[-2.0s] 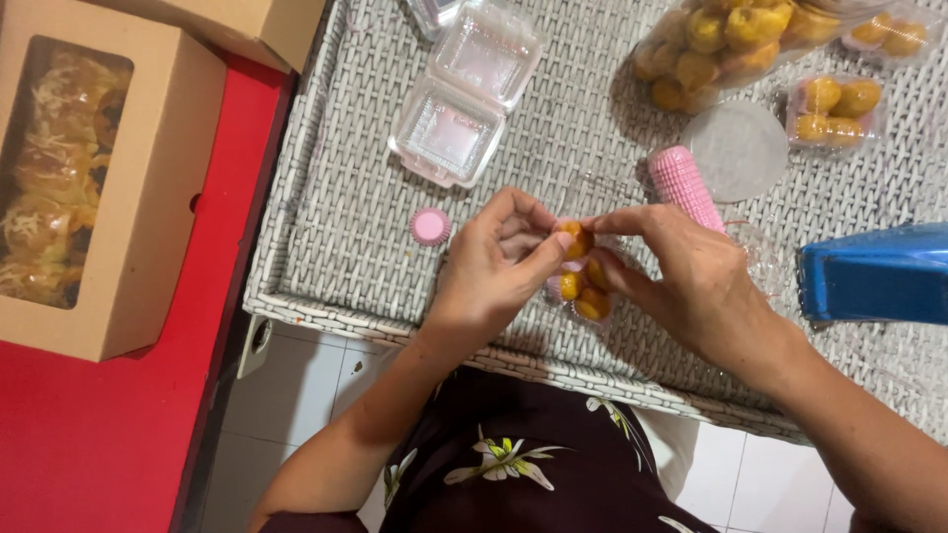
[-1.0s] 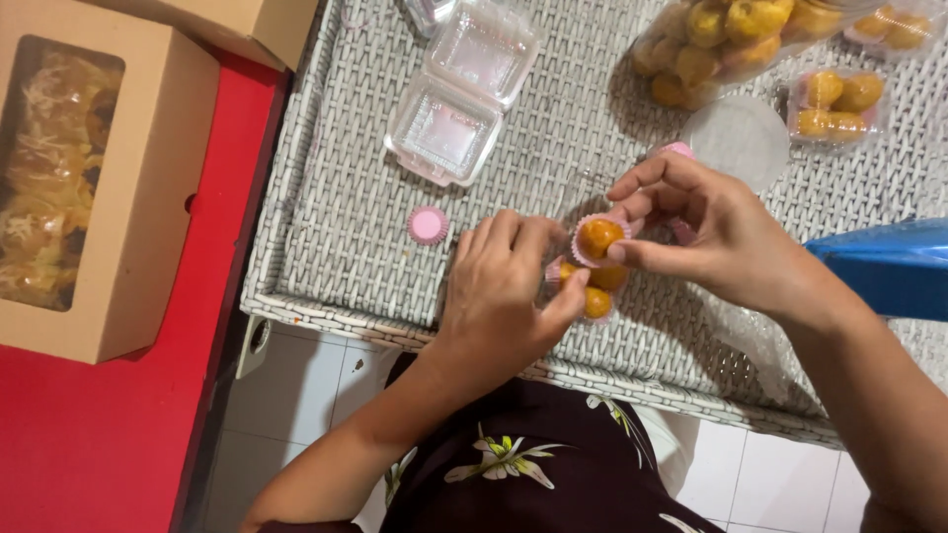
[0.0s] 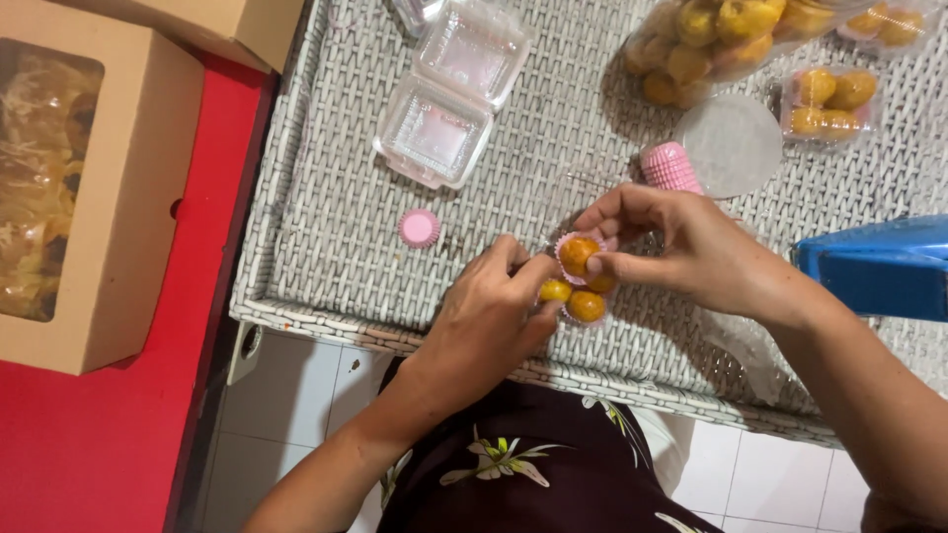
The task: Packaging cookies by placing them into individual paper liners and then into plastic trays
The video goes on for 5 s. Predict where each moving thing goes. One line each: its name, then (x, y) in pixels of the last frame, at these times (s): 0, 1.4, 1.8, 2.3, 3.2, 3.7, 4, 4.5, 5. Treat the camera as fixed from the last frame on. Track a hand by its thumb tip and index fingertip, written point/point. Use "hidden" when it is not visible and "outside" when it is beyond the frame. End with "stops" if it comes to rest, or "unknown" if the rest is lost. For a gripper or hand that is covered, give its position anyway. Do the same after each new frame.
round golden-orange cookie: (578, 255) (557, 265) (554, 268) (557, 271) stops
pink paper liner: (576, 256) (551, 262) (548, 266) (550, 267) hidden hidden hidden hidden hidden
left hand: (550, 301)/(546, 281) (553, 350)/(542, 284) (558, 351)/(544, 281) (550, 309)/(538, 292) (552, 319)/(539, 296) (559, 313)/(550, 277) (559, 318)/(550, 269) (561, 320)/(555, 260) (557, 314)/(548, 261)
right hand: (594, 264)/(573, 238) (571, 282)/(558, 251) (571, 287)/(556, 254) (564, 302)/(561, 263) (563, 290)/(567, 293) (566, 293)/(560, 268) (561, 292)/(568, 268) (560, 295)/(558, 262) (564, 299)/(564, 261)

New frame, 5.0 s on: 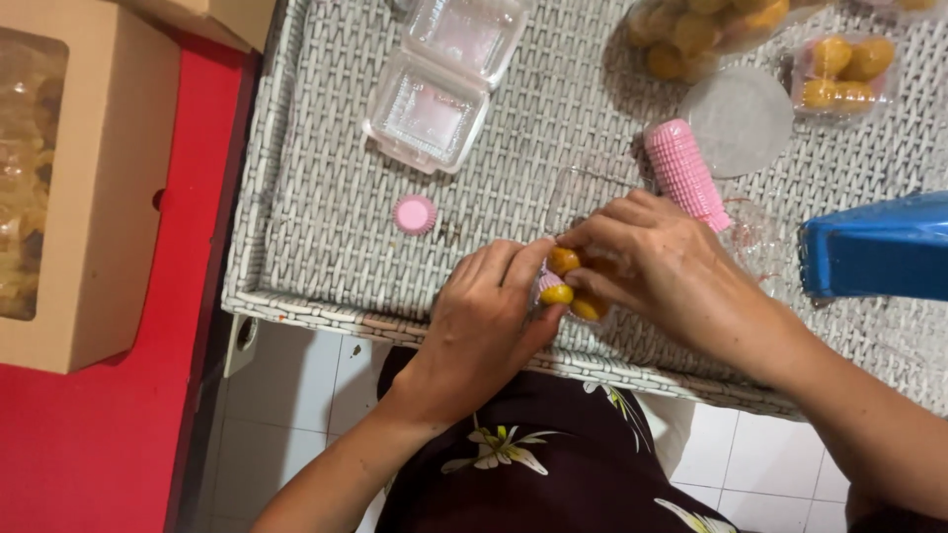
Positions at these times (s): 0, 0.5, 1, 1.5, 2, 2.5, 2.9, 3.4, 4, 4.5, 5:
round golden-orange cookie: (563, 261) (563, 261) (586, 248) (594, 247) (580, 260) (567, 262) (563, 262) (579, 259) (570, 261) stops
left hand: (561, 302)/(552, 247) (561, 306)/(550, 244) (564, 297)/(552, 271) (552, 302)/(543, 283) (555, 303)/(550, 275) (553, 304)/(544, 278) (554, 308)/(543, 275) (552, 306)/(542, 279) (554, 306)/(548, 278) (553, 306)/(545, 279) (552, 308)/(547, 265)
right hand: (568, 286)/(568, 247) (570, 290)/(570, 252) (595, 275)/(583, 236) (603, 254)/(594, 233) (589, 270)/(583, 246) (577, 277)/(569, 250) (570, 298)/(575, 255) (587, 286)/(573, 241) (586, 281)/(566, 244) (574, 282)/(567, 248) (575, 282)/(564, 245)

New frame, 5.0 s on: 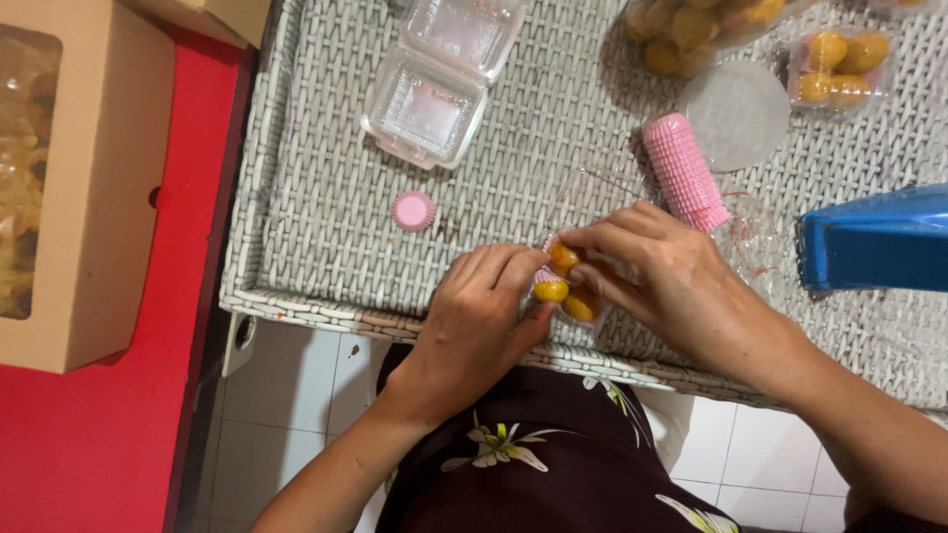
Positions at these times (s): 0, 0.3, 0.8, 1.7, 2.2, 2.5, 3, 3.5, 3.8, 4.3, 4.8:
round golden-orange cookie: (563, 258) (564, 259) (560, 261) (565, 262) (595, 255) (605, 251) (611, 250) (620, 217) (603, 214) stops
left hand: (551, 304)/(546, 261) (553, 301)/(547, 259) (556, 300)/(548, 251) (555, 298)/(543, 268) (563, 309)/(561, 257) (585, 306)/(569, 273) (583, 294)/(553, 280) (584, 295)/(545, 283) (580, 294)/(546, 277) (560, 288)/(554, 267) (529, 281)/(534, 270)
right hand: (574, 278)/(562, 241) (578, 280)/(566, 245) (569, 298)/(566, 254) (567, 294)/(559, 250) (608, 285)/(590, 233) (616, 283)/(598, 228) (620, 279)/(603, 225) (626, 247)/(622, 201) (597, 231)/(609, 193) (567, 271)/(564, 245) (575, 260)/(591, 252)

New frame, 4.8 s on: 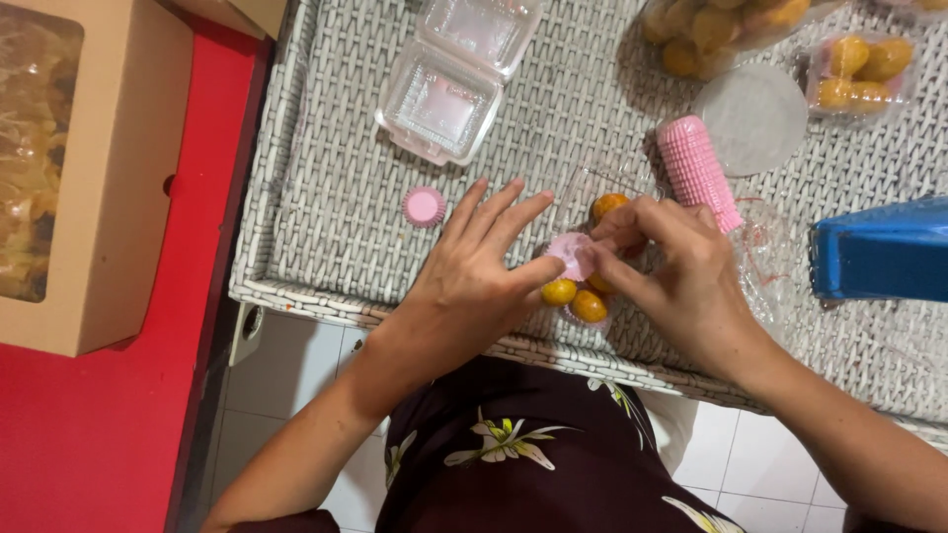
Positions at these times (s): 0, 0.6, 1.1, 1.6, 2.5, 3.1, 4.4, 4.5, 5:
round golden-orange cookie: (610, 210) (610, 210) (610, 210) (610, 210) (604, 220) (599, 247) (565, 260) (563, 260) (560, 267)
left hand: (538, 278)/(544, 266) (539, 268)/(556, 264) (561, 291)/(550, 268) (524, 268)/(537, 271) (546, 281)/(550, 269) (557, 285)/(554, 268) (549, 288)/(537, 276) (550, 289)/(536, 276) (549, 291)/(530, 279)
right hand: (586, 258)/(602, 251) (567, 295)/(570, 260) (580, 281)/(573, 253) (636, 237)/(634, 192) (608, 248)/(625, 217) (617, 283)/(616, 239) (570, 283)/(561, 242) (565, 279)/(560, 242) (571, 283)/(558, 251)

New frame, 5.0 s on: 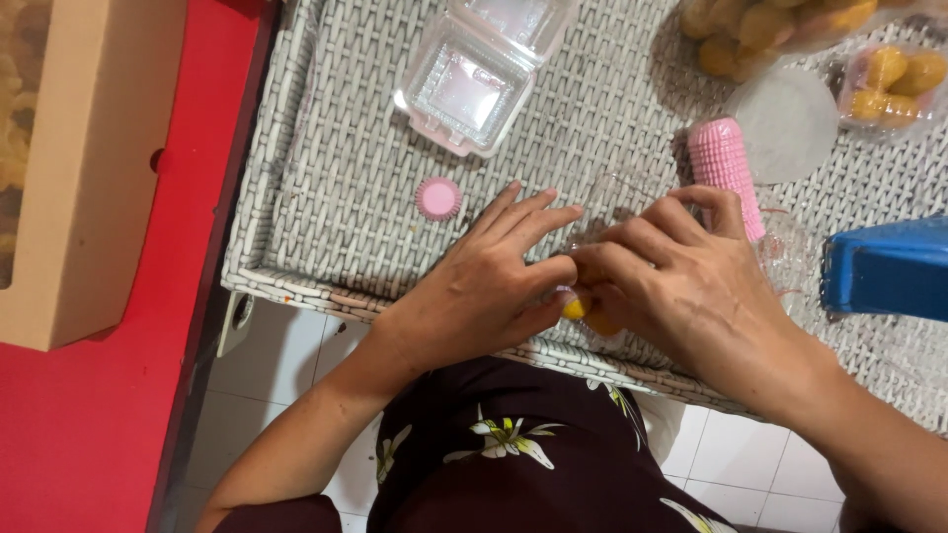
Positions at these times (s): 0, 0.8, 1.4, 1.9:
right hand: (591, 289)/(581, 256) (606, 312)/(590, 263) (598, 308)/(587, 257) (595, 304)/(600, 266)

